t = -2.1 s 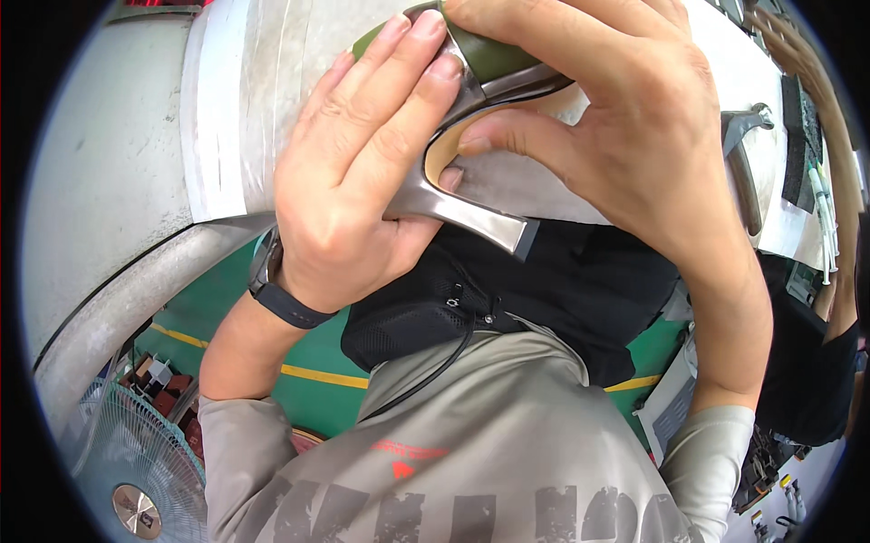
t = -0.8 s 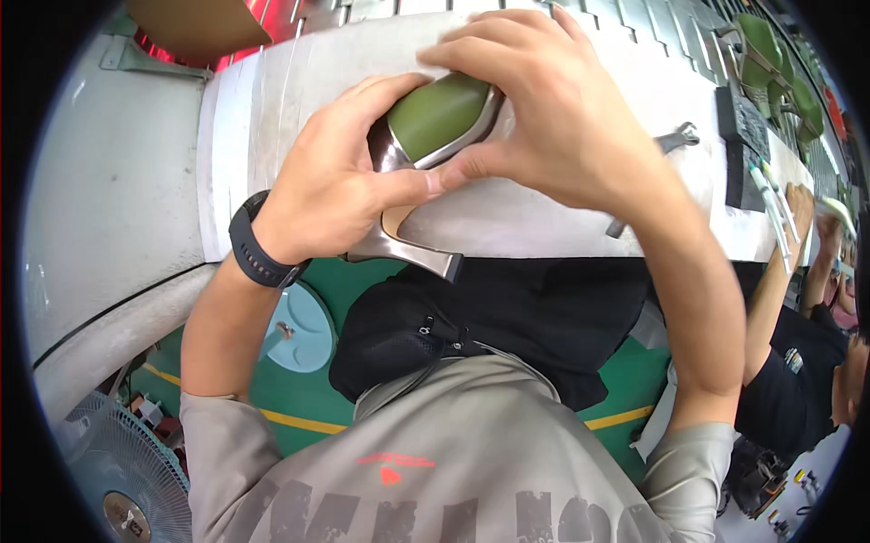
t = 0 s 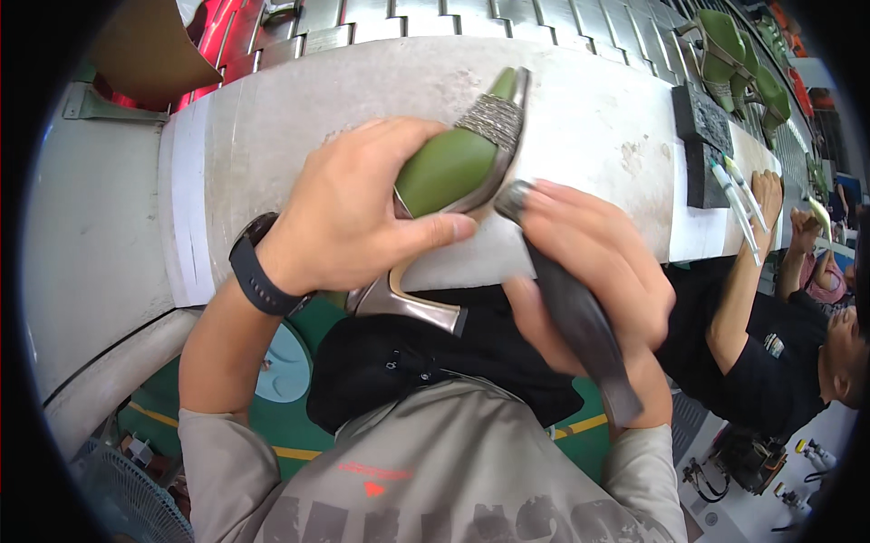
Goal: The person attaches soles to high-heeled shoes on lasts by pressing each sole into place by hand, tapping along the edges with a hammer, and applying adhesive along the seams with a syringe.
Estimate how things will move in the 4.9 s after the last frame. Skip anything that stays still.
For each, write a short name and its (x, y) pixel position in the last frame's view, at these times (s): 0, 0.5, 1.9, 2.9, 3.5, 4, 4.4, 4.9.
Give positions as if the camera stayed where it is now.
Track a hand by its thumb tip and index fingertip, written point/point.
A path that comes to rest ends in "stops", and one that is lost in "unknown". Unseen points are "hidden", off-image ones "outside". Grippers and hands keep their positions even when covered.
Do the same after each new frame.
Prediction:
high-heeled shoe on green last: (432, 187) (434, 184) (485, 193) (486, 197) (486, 200) (484, 189) (490, 191) (497, 184)
cobbler's hammer: (568, 301) (502, 323) (611, 259) (623, 206) (632, 140) (623, 214) (612, 282) (572, 280)
left hand: (457, 219)/(444, 130) (458, 177)/(442, 131) (482, 216)/(523, 68) (462, 217)/(522, 80) (468, 230)/(501, 84) (466, 225)/(497, 75) (479, 226)/(502, 63) (479, 216)/(490, 73)
right hand: (519, 251)/(536, 208) (452, 289)/(465, 245) (550, 238)/(558, 193) (576, 196)/(585, 145) (585, 145)/(565, 113) (561, 220)/(554, 163) (550, 270)/(574, 211) (522, 248)/(538, 206)

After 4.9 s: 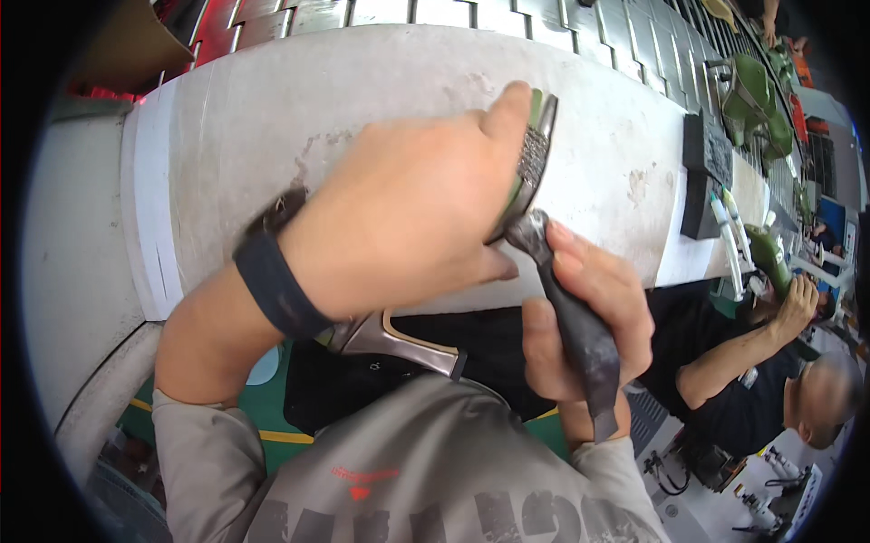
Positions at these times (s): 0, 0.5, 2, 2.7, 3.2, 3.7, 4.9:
high-heeled shoe on green last: (510, 214) (492, 224) (326, 243) (325, 230) (327, 249) (327, 236) (331, 233)
cobbler's hammer: (582, 333) (668, 146) (523, 405) (551, 315) (552, 351) (518, 456) (534, 402)
left hand: (484, 243)/(518, 91) (482, 256)/(519, 96) (431, 317)/(380, 278) (431, 313)/(384, 295) (421, 305)/(391, 286) (424, 306)/(388, 290) (403, 303)/(399, 297)
right hand: (534, 293)/(560, 258) (606, 113)/(599, 92) (471, 391)/(472, 366) (508, 323)/(486, 278) (489, 378)/(480, 318) (467, 436)/(463, 415) (504, 430)/(530, 363)

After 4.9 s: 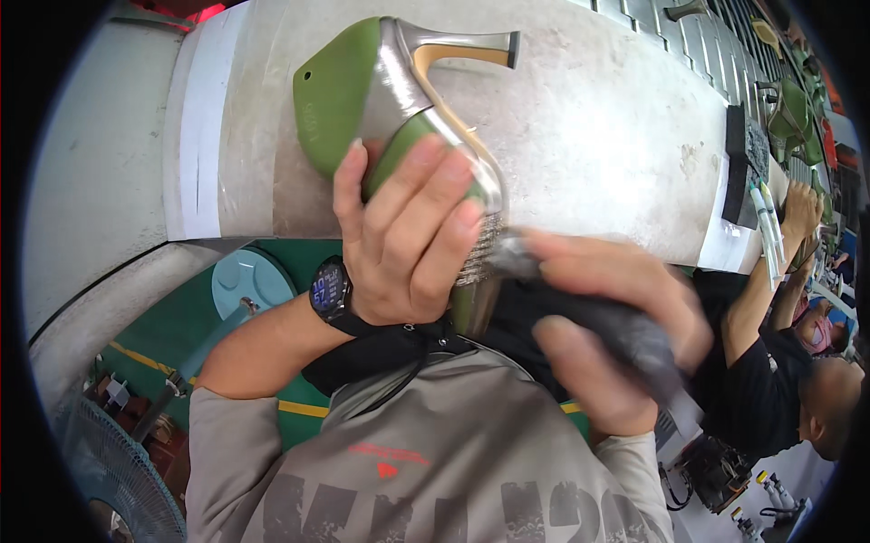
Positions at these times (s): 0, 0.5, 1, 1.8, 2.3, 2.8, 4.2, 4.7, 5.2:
high-heeled shoe on green last: (402, 138) (404, 163) (414, 181) (409, 162) (404, 169) (406, 168) (437, 194) (433, 184) (485, 242)
cobbler's hammer: (612, 326) (645, 240) (652, 269) (591, 98) (550, 39) (520, 9) (642, 158) (644, 236) (625, 137)
left hand: (466, 226)/(471, 206) (463, 250)/(468, 236) (485, 268)/(484, 256) (419, 236)/(383, 32) (423, 247)/(394, 34) (418, 241)/(387, 30) (436, 261)/(477, 132) (436, 256)/(475, 124) (470, 299)/(515, 183)
right hand: (576, 362)/(609, 280) (585, 245)/(582, 186) (576, 299)/(582, 227) (641, 7)/(584, 27) outside unknown

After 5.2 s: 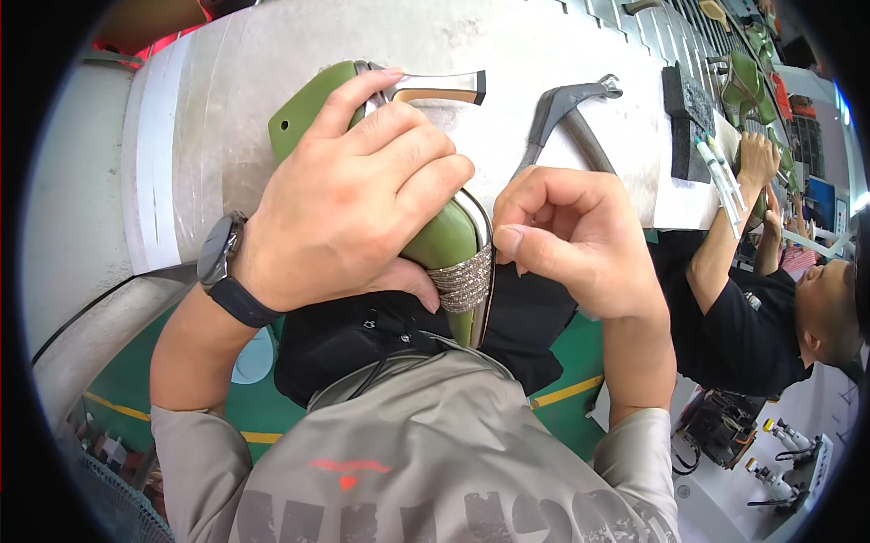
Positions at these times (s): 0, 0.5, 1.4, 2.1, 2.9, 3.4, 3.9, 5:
high-heeled shoe on green last: (432, 228) (435, 233) (404, 184) (391, 188) (398, 184) (397, 189) (396, 191) (406, 189)
syringe with green needle hub: (718, 179) (718, 179) (725, 209) (507, 231) (512, 215) (524, 235) (591, 296) (564, 345)
left hand: (427, 288)/(454, 165) (428, 289)/(454, 170) (403, 248)/(367, 62) (410, 253)/(365, 63) stops
right hand: (501, 231)/(505, 231) (504, 231)/(502, 229) (735, 236)/(718, 171) (565, 372)/(514, 273) (593, 298)/(536, 268) (610, 326)/(550, 290) (716, 430)/(607, 354) (584, 474)/(564, 394)

